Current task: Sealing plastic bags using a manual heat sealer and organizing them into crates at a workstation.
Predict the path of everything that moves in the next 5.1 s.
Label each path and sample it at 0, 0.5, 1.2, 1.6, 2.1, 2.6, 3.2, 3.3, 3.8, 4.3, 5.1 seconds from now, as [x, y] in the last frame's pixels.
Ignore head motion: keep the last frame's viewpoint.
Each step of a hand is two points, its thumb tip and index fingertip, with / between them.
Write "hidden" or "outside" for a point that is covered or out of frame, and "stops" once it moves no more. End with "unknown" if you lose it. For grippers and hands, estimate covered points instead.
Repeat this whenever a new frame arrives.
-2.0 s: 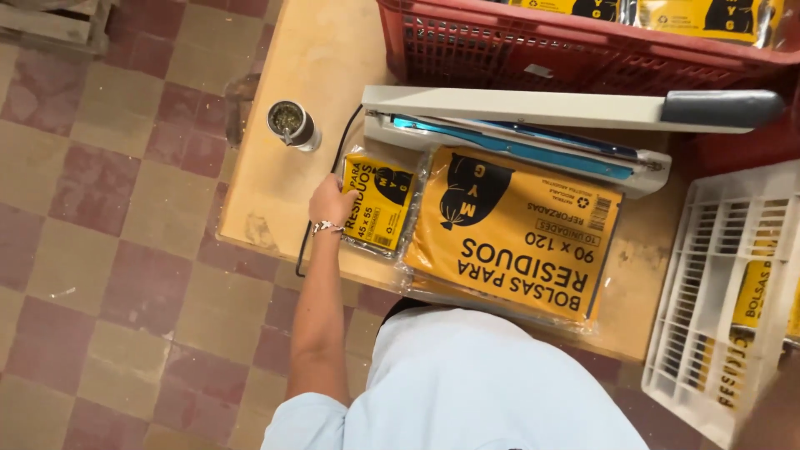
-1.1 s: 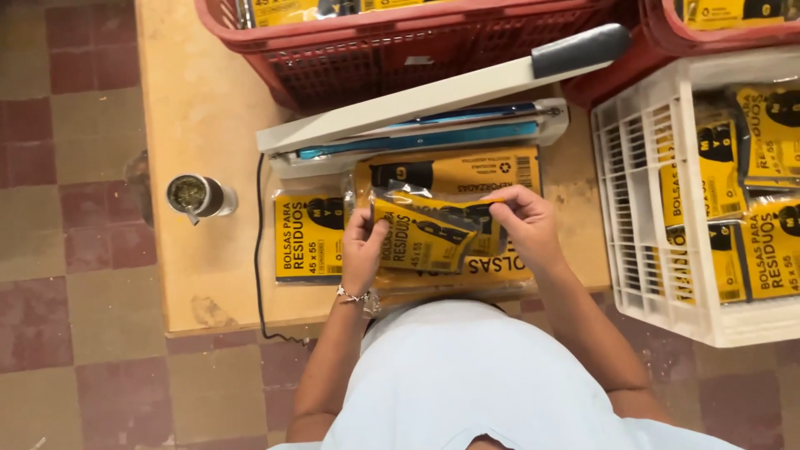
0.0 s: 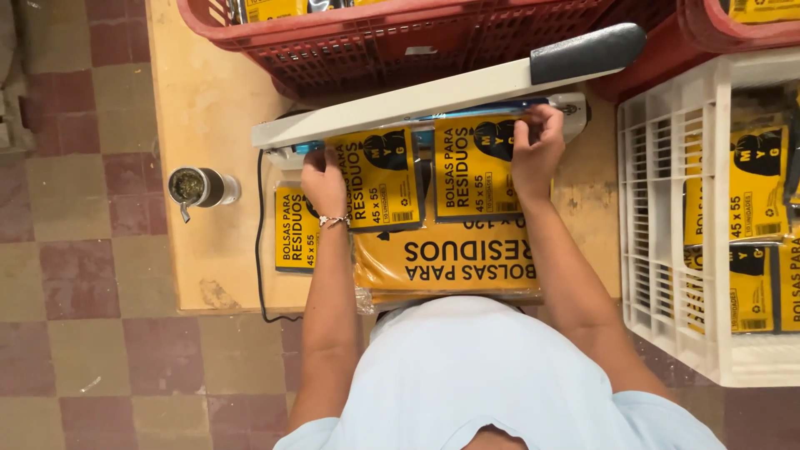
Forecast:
small yellow bag pack: [376, 180] [381, 211] [380, 233] [386, 217] [385, 219] [382, 201] [375, 178] stops
left hand: [328, 149]/[332, 150] [332, 204]/[335, 200] [339, 198]/[333, 196] [445, 255]/[438, 211] [445, 224]/[439, 190] [341, 182]/[344, 187] [332, 157]/[334, 157] stops
right hand: [523, 121]/[533, 110] [428, 182]/[431, 173] [423, 201]/[423, 190] [435, 177]/[437, 170] [438, 171]/[442, 156] [443, 190]/[451, 150] [441, 194]/[450, 152] [441, 195]/[449, 152] [442, 193]/[449, 151] [460, 175]/[472, 142] [433, 190]/[439, 153]

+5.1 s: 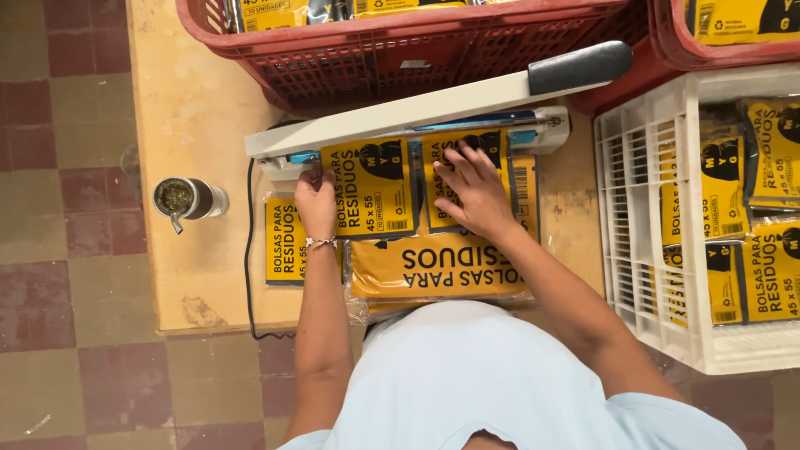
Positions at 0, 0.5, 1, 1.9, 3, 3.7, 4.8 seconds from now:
heat sealer lever arm: [438, 105] [428, 116] [412, 128] [417, 133] [412, 129] [430, 114] [430, 114]
small yellow bag pack: [369, 189] [370, 190] [369, 191] [370, 195] [368, 191] [369, 199] outside
small yellow bag pack: [468, 180] [467, 182] [467, 182] [467, 182] [467, 182] [461, 179] outside
left hand: [329, 173]/[324, 172] [329, 174]/[328, 176] [331, 180]/[330, 186] [341, 193]/[332, 191] [341, 194]/[333, 190] [338, 203]/[343, 199] [584, 245]/[600, 203]
right hand: [430, 200]/[434, 165] [486, 76]/[516, 92] [469, 107]/[485, 95] [457, 110]/[490, 97] [459, 115]/[485, 92] [477, 187]/[497, 170] outside

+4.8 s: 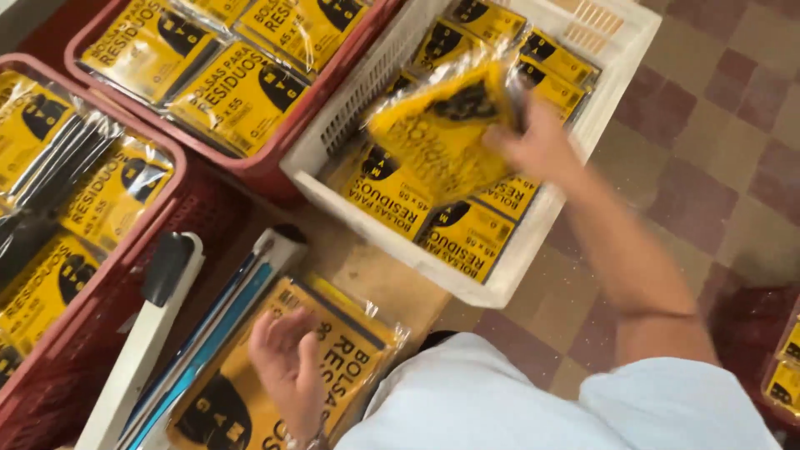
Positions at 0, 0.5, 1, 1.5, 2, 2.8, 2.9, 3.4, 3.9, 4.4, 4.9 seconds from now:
heat sealer lever arm: [135, 369] [135, 369] [135, 369] [135, 369] [135, 369] [135, 369] [135, 369] [135, 369] [135, 369] [135, 369] [116, 385]
small yellow bag pack: outside outside outside outside outside outside [237, 437] [224, 412] [220, 414] [223, 411] [203, 428]
small yellow bag pack: hidden hidden hidden hidden [235, 423] [291, 354] [284, 344] [270, 332] [255, 340] [259, 343] [262, 343]
left hand: [310, 337]/[279, 310] [268, 422]/[258, 420] outside outside outside outside outside [158, 438]/outside [171, 448]/outside [166, 446]/outside [167, 439]/outside

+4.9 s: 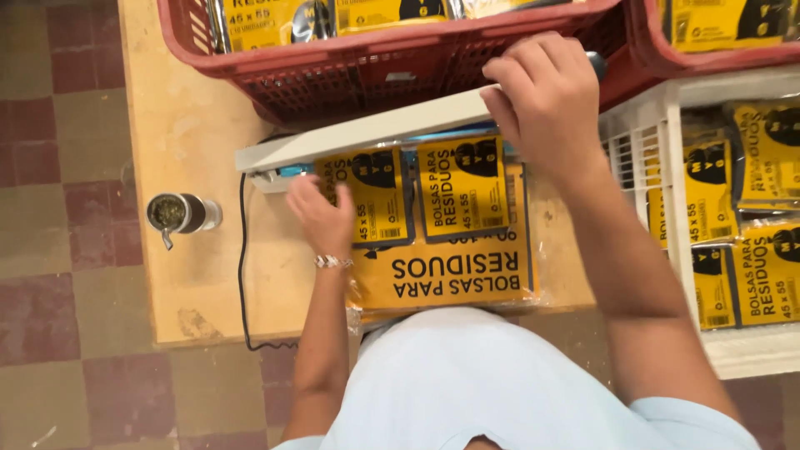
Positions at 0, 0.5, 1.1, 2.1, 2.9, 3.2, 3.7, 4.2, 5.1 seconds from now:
heat sealer lever arm: [421, 117] [392, 135] [399, 134] [406, 134] [399, 134] [381, 141] [427, 129] stops
small yellow bag pack: [366, 198] [364, 199] [364, 199] [364, 199] [364, 199] [364, 199] [364, 199] [364, 199] [465, 246]
small yellow bag pack: [462, 186] [462, 186] [462, 186] [462, 186] [462, 186] [462, 186] [462, 186] [458, 187] [493, 205]
stack of yellow bag packs: hidden hidden outside outside outside [298, 78] [278, 298] [274, 279] [290, 271]
left hand: [352, 181]/[333, 184] [464, 238]/[458, 207] outside outside outside [274, 123]/[209, 103] [268, 311]/[277, 316] [316, 239]/[294, 240] [457, 252]/[440, 227]
right hand: [479, 81]/[491, 80] [476, 112]/[488, 106] [466, 111]/[482, 98] [464, 114]/[484, 110] [463, 115]/[483, 107] [471, 108]/[483, 99] [474, 153]/[489, 160] [476, 191]/[497, 182] [489, 272]/[512, 226]

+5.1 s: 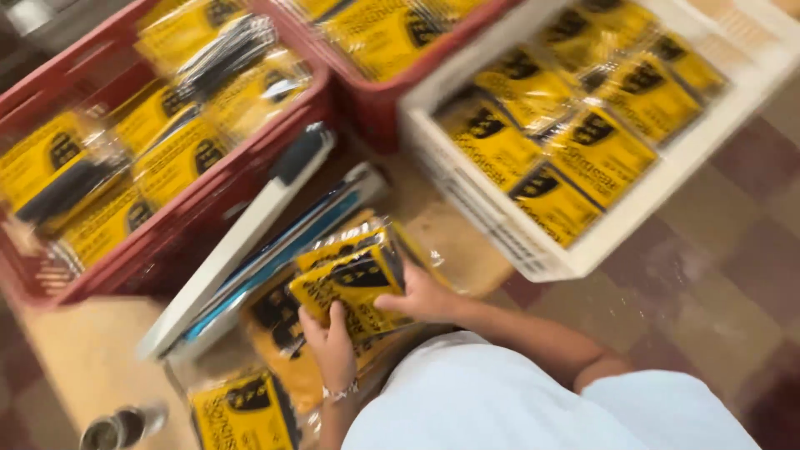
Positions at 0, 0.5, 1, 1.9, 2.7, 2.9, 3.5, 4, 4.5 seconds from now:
small yellow bag pack: [351, 294] [611, 48] hidden hidden hidden hidden hidden hidden hidden
small yellow bag pack: [350, 250] outside hidden hidden hidden hidden hidden hidden hidden
small yellow bag pack: hidden hidden hidden [240, 423] [305, 348] [303, 327] [281, 314] [278, 311] [266, 313]
small yellow bag pack: hidden hidden hidden hidden [330, 293] [341, 267] [344, 250] [333, 253] [333, 255]
left hand: [333, 304]/[316, 293] [355, 294]/[355, 289] [265, 397]/[255, 403] [215, 403]/[207, 399] [253, 327]/[258, 321] [250, 320]/[250, 322] [225, 318]/[221, 327] [244, 311]/[230, 318] [332, 284]/[299, 267]
right hand: [375, 301]/[381, 254] [644, 34]/[655, 7] [411, 157]/[395, 146] [277, 417]/[262, 385] [335, 257]/[329, 262] [343, 225]/[340, 222] [347, 207]/[347, 193] [322, 279]/[303, 243] [318, 280]/[301, 246]

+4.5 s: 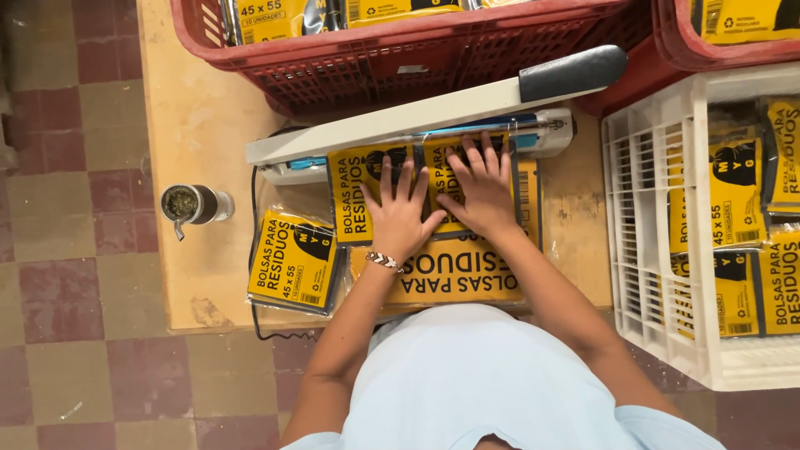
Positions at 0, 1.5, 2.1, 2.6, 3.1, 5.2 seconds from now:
heat sealer lever arm: [435, 111] [405, 136] [416, 135] [410, 132] [413, 127] [437, 101]
left hand: [447, 209]/[428, 170] [468, 230]/[454, 191] [354, 191]/[320, 181] [356, 191]/[343, 190] [352, 194]/[341, 182] [312, 266]/[299, 257]
right hand: [436, 195]/[446, 152] [470, 110]/[481, 93] [472, 110]/[482, 93] [471, 111]/[480, 95] [488, 83]/[484, 80] [677, 140]/[674, 121]

